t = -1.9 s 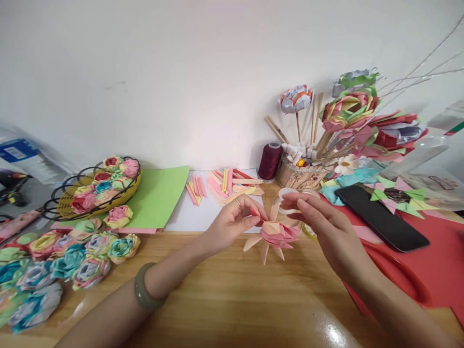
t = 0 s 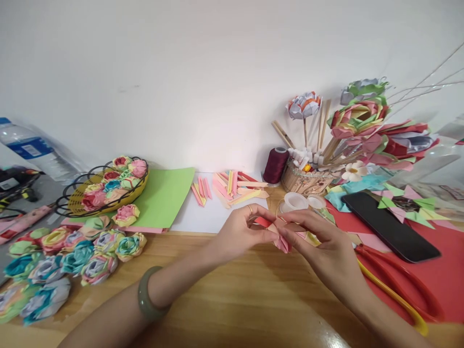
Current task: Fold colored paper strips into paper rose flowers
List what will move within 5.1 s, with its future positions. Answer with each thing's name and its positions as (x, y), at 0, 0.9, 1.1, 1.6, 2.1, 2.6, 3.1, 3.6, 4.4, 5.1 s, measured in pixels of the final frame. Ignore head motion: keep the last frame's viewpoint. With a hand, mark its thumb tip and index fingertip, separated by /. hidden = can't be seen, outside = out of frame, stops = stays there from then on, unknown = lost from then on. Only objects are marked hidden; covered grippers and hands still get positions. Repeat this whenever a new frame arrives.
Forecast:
pink and peach paper rose with red outer petals: (278, 235) (284, 237) (284, 237) (285, 240) (284, 244) (281, 252) (279, 259) (280, 259) (278, 264) (277, 262)
left hand: (284, 235)/(276, 222) (281, 236)/(281, 231) (281, 237)/(281, 231) (283, 241)/(284, 236) (284, 241)/(282, 236) (275, 236)/(277, 236) (279, 242)/(270, 237) (280, 248)/(273, 240) stops
right hand: (283, 227)/(279, 223) (291, 235)/(288, 235) (291, 236)/(288, 237) (289, 239)/(292, 245) (285, 241)/(291, 246) (282, 242)/(288, 246) (276, 242)/(279, 241) (276, 241)/(278, 242) (276, 245)/(282, 248) (277, 245)/(285, 248)

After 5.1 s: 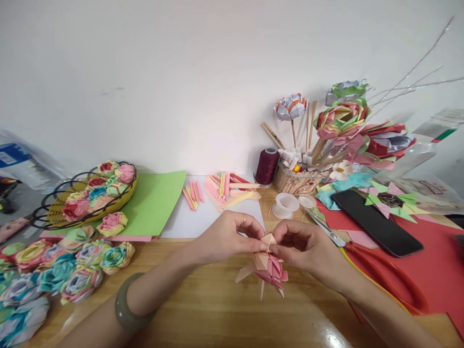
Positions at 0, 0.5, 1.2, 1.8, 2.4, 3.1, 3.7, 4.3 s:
pink and peach paper rose with red outer petals: (268, 266) (270, 259) (275, 253) (266, 226) (267, 232) (270, 233) (270, 241) (269, 241)
left hand: (270, 249)/(266, 244) (269, 241)/(264, 243) (262, 227)/(266, 219) (266, 227)/(265, 226) (264, 227)/(264, 230) (264, 224)/(258, 226) (257, 228)/(254, 230) (265, 231)/(264, 227)
right hand: (268, 248)/(276, 251) (269, 243)/(276, 251) (294, 241)/(283, 250) (274, 225)/(274, 237) (275, 225)/(278, 239) (278, 223)/(284, 239) (272, 228)/(264, 223) (273, 235)/(275, 233)

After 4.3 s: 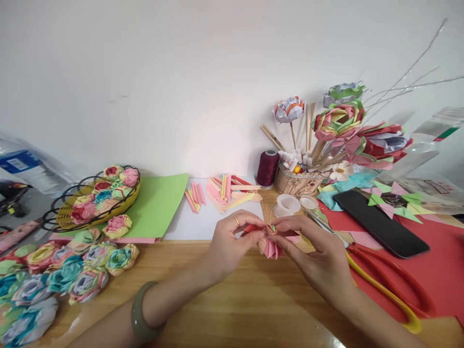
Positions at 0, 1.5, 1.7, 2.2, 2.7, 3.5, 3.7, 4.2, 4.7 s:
pink and peach paper rose with red outer petals: (270, 242) (267, 265) (267, 265) (271, 269) (270, 267) (269, 249) (267, 249) (266, 230) (267, 227)
left hand: (265, 232)/(264, 228) (268, 251)/(264, 245) (269, 249)/(263, 244) (272, 253)/(266, 247) (269, 250)/(266, 245) (266, 239)/(261, 241) (264, 221)/(263, 229) (266, 226)/(263, 224) (263, 229)/(262, 227)
right hand: (273, 236)/(275, 234) (268, 251)/(275, 250) (267, 250)/(274, 251) (269, 253)/(275, 251) (268, 253)/(277, 254) (279, 241)/(276, 245) (283, 240)/(276, 246) (284, 229)/(282, 230) (277, 226)/(278, 239)

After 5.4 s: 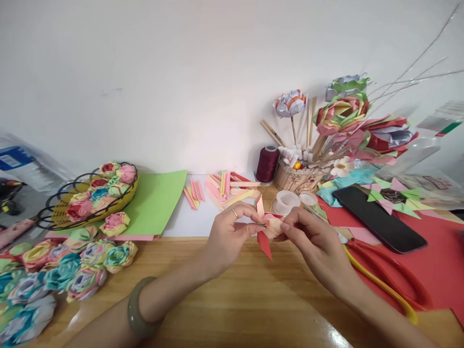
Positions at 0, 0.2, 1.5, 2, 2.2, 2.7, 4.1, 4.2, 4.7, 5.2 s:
pink and peach paper rose with red outer petals: (270, 227) (267, 223) (271, 235) (269, 240) (269, 253) (268, 252) (267, 256) (267, 256) (266, 242) (256, 223)
left hand: (264, 226)/(262, 224) (259, 219)/(254, 217) (263, 228)/(273, 223) (268, 232)/(267, 229) (270, 234)/(263, 235) (268, 237)/(262, 236) (269, 239)/(258, 237) (264, 240)/(257, 237) (271, 233)/(268, 219) (263, 226)/(262, 221)
right hand: (280, 222)/(284, 235) (287, 223)/(293, 237) (279, 228)/(274, 223) (274, 230)/(280, 236) (273, 235)/(279, 243) (269, 233)/(271, 235) (268, 237)/(274, 245) (267, 238)/(270, 244) (279, 230)/(276, 232) (269, 222)/(270, 235)

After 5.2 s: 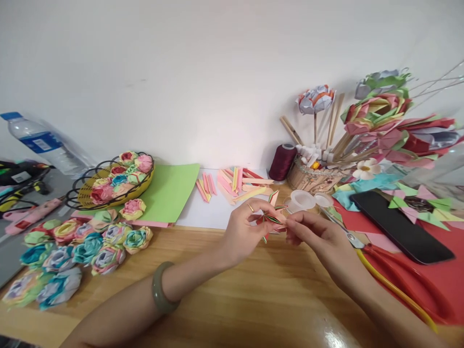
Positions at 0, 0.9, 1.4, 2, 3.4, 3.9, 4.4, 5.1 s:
pink and peach paper rose with red outer petals: (272, 219) (275, 225) (277, 223) (280, 235) (278, 242) (281, 263) (282, 258) (281, 254)
left hand: (280, 223)/(278, 219) (277, 216)/(271, 216) (274, 210)/(268, 212) (281, 215)/(277, 213) (283, 234)/(278, 234) (285, 241)/(275, 235) (289, 241)/(279, 235) (285, 235)/(276, 231)
right hand: (286, 220)/(286, 233) (283, 223)/(290, 238) (286, 224)/(296, 240) (292, 223)/(291, 215) (286, 236)/(292, 242) (282, 243)/(287, 242) (282, 238)/(280, 240) (280, 237)/(284, 237)

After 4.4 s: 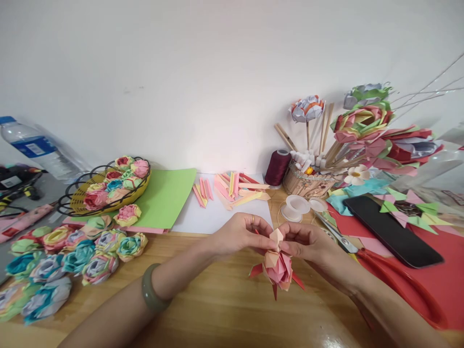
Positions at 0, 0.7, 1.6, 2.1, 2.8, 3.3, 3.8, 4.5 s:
pink and peach paper rose with red outer petals: (277, 264) (276, 259) (274, 264) (272, 269) (272, 252) (270, 226) (274, 232) (273, 227)
left hand: (283, 247)/(274, 240) (280, 240)/(271, 236) (282, 244)/(273, 242) (279, 253)/(272, 251) (274, 224)/(275, 228) (267, 225)/(271, 231) (267, 230)/(268, 234) (263, 218)/(255, 222)
right hand: (277, 243)/(275, 245) (275, 242)/(279, 242) (279, 251)/(280, 259) (276, 252)/(278, 263) (283, 242)/(280, 249) (300, 229)/(301, 229) (279, 230)/(279, 250) (283, 232)/(286, 253)

